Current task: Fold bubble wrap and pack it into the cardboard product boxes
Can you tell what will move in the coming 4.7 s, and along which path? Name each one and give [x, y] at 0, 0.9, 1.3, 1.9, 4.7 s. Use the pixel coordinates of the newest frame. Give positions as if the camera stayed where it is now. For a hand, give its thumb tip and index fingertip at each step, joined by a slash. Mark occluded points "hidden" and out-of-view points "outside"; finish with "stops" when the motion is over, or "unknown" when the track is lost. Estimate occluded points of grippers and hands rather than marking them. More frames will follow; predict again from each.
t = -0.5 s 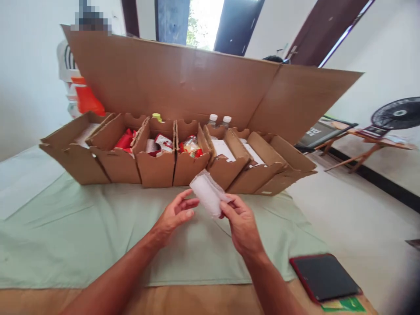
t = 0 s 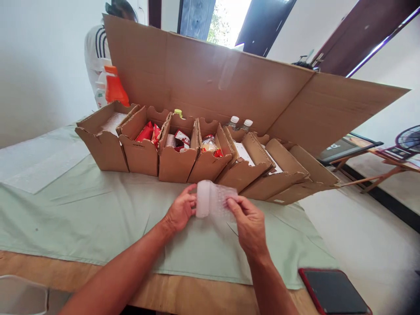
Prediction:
clear bubble wrap sheet: [214, 200] [212, 226] [210, 226] [209, 224] [212, 226]
clear bubble wrap sheet: hidden hidden hidden [295, 128] [193, 218]
left hand: [198, 195]/[201, 187] [185, 211]/[184, 195] [182, 205]/[181, 198] [178, 205]/[181, 200] [180, 207]/[193, 191]
right hand: [226, 198]/[222, 200] [282, 219]/[279, 218] [272, 145]/[268, 143] [320, 130]/[315, 131] [224, 137]/[226, 133]

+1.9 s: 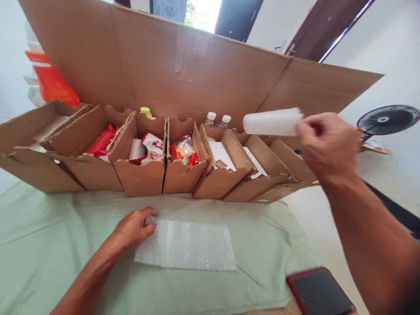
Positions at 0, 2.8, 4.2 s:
clear bubble wrap sheet: [186, 245] [185, 254] [185, 254]
clear bubble wrap sheet: [273, 123] [167, 241] [155, 236]
left hand: [151, 224]/[156, 215] [150, 229]/[167, 205] [175, 241]/[186, 225]
right hand: [299, 124]/[294, 125] [201, 136]/[203, 131] [206, 242]/[206, 232]

